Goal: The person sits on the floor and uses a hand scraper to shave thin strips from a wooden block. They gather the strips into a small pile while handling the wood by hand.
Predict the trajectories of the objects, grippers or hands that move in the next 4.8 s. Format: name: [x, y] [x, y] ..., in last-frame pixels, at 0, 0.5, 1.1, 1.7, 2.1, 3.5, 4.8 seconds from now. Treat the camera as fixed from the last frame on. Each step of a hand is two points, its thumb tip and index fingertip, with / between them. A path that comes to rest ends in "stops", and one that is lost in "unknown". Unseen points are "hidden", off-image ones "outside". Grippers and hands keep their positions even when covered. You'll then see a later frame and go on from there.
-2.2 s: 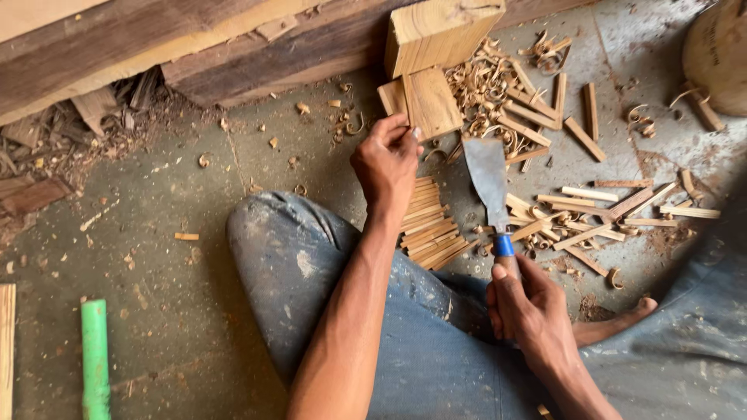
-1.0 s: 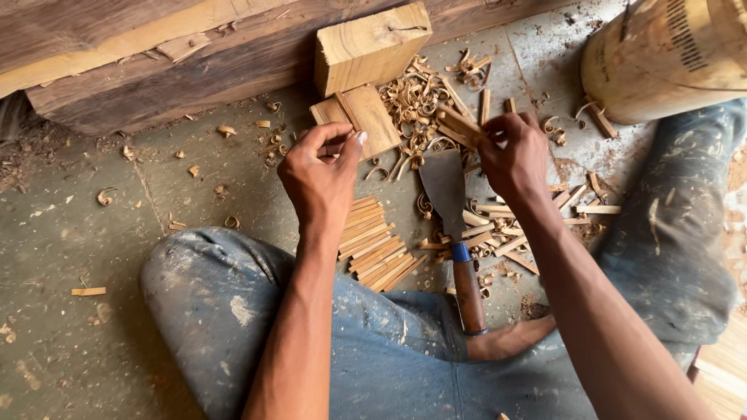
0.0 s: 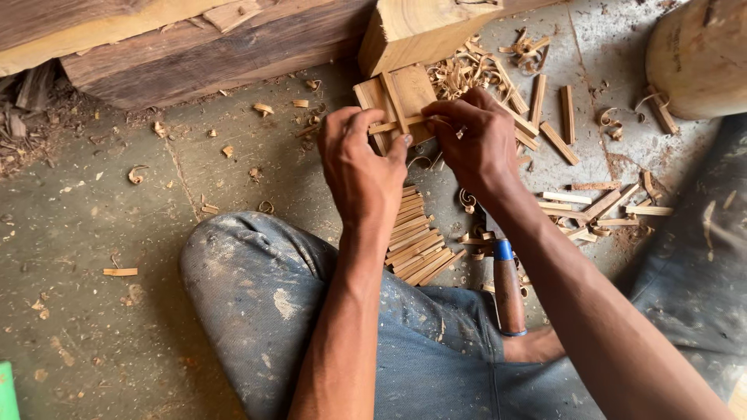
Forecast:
metal scraper with blue-collared wooden handle: [501, 239] [501, 239] [507, 243] [452, 234] [428, 173] [457, 236] [431, 172]
left hand: [401, 139]/[379, 121] [404, 144]/[364, 118] [402, 140]/[355, 114] [359, 157]/[353, 111] [393, 151]/[352, 125] [349, 140]/[353, 113] [383, 137]/[355, 120]
right hand: [434, 124]/[430, 110] [515, 234]/[534, 206] [499, 313]/[523, 254] [471, 296]/[477, 249] [443, 219]/[445, 173] [482, 294]/[479, 248] [462, 223]/[452, 183]

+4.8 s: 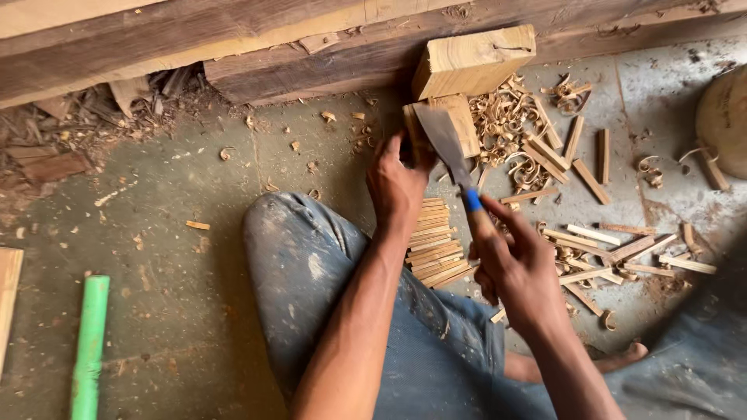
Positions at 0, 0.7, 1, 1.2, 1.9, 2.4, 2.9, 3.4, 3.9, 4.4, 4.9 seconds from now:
metal scraper with blue-collared wooden handle: [466, 187] [469, 201] [469, 207] [462, 177] [472, 212] [476, 230] [467, 204] [471, 221] [467, 204] [457, 223] [547, 262]
left hand: [430, 156]/[409, 138] [421, 158]/[407, 133] [411, 168]/[400, 132] [430, 163]/[402, 137] [403, 158]/[400, 136] [398, 153]/[404, 131] [409, 162]/[410, 145] [395, 152]/[401, 128] [406, 163]/[399, 137] [400, 147]/[404, 139] [357, 135]/[344, 122]
right hand: [486, 234]/[484, 200] [482, 236]/[483, 211] [482, 245]/[487, 217] [475, 218]/[479, 194] [489, 255]/[491, 228] [493, 272]/[493, 242] [483, 248]/[486, 223] [488, 264]/[488, 235] [482, 246]/[481, 222] [468, 249]/[469, 223] [561, 319]/[570, 286]

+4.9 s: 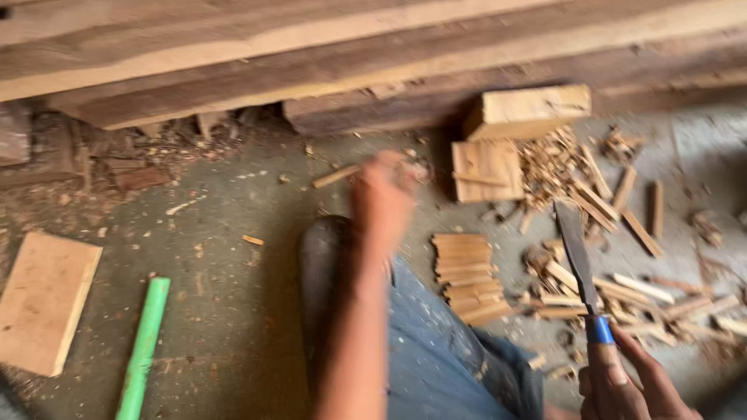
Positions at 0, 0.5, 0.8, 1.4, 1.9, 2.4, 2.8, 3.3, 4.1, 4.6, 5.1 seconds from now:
metal scraper with blue-collared wooden handle: [592, 309] [594, 364] [593, 362] [590, 356] [592, 356] [593, 356] [591, 358] [591, 349] stops
thick wooden block: [526, 112] [526, 112] [526, 112] [526, 112] [543, 114] [530, 113] [530, 127] stops
thin wooden strip: [335, 176] [387, 159] [484, 155] [484, 164] [496, 172] stops
left hand: [409, 171]/[397, 158] [373, 164]/[376, 158] [479, 157]/[473, 152] [494, 182]/[481, 167] [505, 124]/[509, 81] [473, 130]/[476, 87] [493, 211]/[444, 152] [486, 205]/[455, 153] [500, 213]/[453, 146] [501, 205]/[461, 143] [508, 205]/[462, 139]
right hand: [607, 371]/[617, 337] outside/[608, 406] outside/[603, 398] [594, 407]/[604, 392] [591, 408]/[600, 393] [595, 410]/[596, 392] [593, 409]/[595, 392] [594, 407]/[595, 387] [594, 406]/[596, 388] [593, 407]/[595, 388] [589, 402]/[595, 385]

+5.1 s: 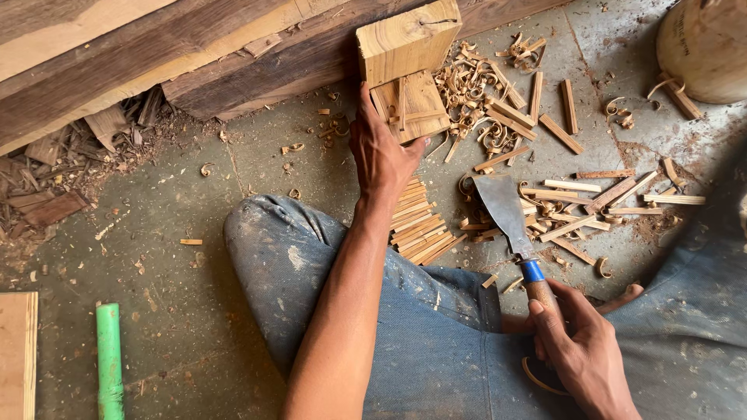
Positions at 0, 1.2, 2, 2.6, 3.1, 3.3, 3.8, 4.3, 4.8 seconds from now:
metal scraper with blue-collared wooden handle: [525, 254] [492, 122] [471, 135] [520, 164] [540, 232] stops
left hand: [427, 138]/[362, 82] [440, 140]/[359, 86] [437, 135]/[355, 85] [441, 135]/[353, 86] [401, 140]/[380, 98] [392, 132]/[381, 100] [390, 145]/[380, 129] [398, 139]/[391, 126] [412, 134]/[403, 101]
right hand: [533, 299]/[540, 283] [490, 180]/[513, 143] [483, 185]/[497, 151] [528, 220]/[546, 187] [551, 293]/[559, 258] stops

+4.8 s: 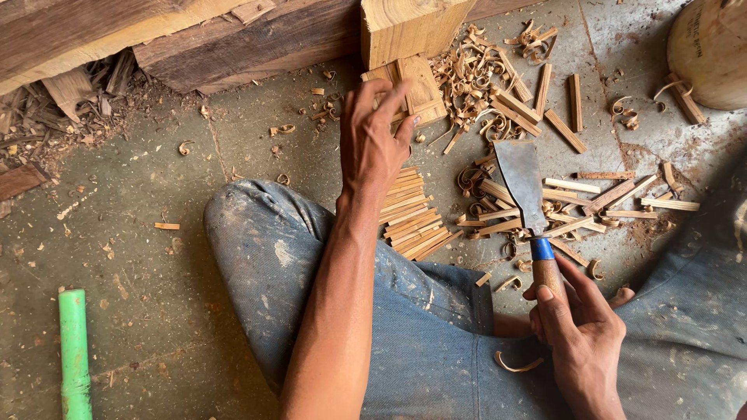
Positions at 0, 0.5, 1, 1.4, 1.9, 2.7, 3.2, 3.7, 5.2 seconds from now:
metal scraper with blue-collared wooden handle: [537, 233] [537, 233] [537, 234] [538, 233] [535, 232] [527, 234] [525, 234] [474, 210] [428, 135]
thin pale wooden strip: [421, 107] [421, 107] [421, 107] [414, 107] [404, 110] [407, 111] [408, 111] [408, 105] hidden
left hand: [411, 122]/[403, 85] [414, 118]/[411, 105] [411, 119]/[404, 96] [392, 127]/[389, 118] [380, 127]/[377, 103] [390, 126]/[385, 107] [389, 129]/[385, 111] [401, 121]/[361, 88] [391, 120]/[369, 96]
right hand: [544, 291]/[552, 257] [544, 291]/[553, 257] [544, 291]/[552, 258] [543, 293]/[552, 257] [544, 292]/[552, 259] [537, 295]/[545, 258] [537, 292]/[543, 258] [493, 273]/[498, 232] [447, 178]/[450, 153]

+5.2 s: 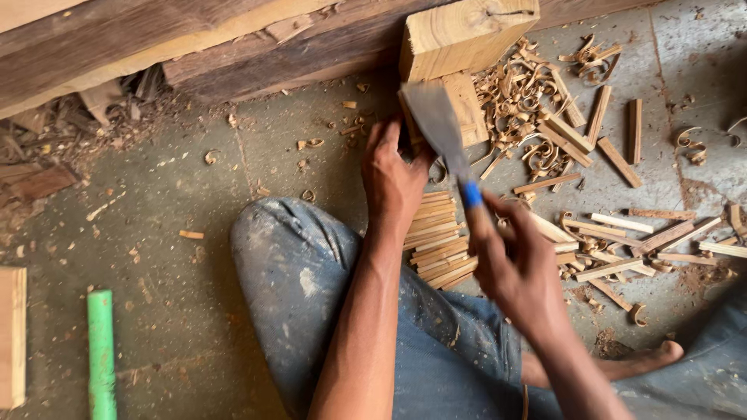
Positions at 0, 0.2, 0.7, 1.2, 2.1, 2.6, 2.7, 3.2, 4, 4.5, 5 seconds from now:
metal scraper with blue-collared wooden handle: [463, 178] [470, 203] [465, 197] [457, 177] [459, 181] [445, 170] [447, 171] [476, 227] [462, 219] [525, 208] [575, 257]
left hand: [423, 148]/[401, 122] [426, 153]/[399, 109] [421, 149]/[396, 112] [426, 147]/[404, 125] [423, 148]/[400, 125] [418, 150]/[394, 121] [417, 146]/[391, 116] [399, 157]/[392, 110] [417, 146]/[391, 110] [441, 139]/[411, 107] [437, 137]/[441, 127]
right hand: [480, 231]/[485, 198] [487, 254]/[490, 218] [477, 236]/[485, 205] [470, 225]/[478, 198] [471, 225]/[476, 196] [458, 218]/[468, 189] [461, 213]/[468, 184] [493, 281]/[501, 244] [473, 260]/[487, 222] [545, 261]/[531, 218] [596, 321]/[581, 279]

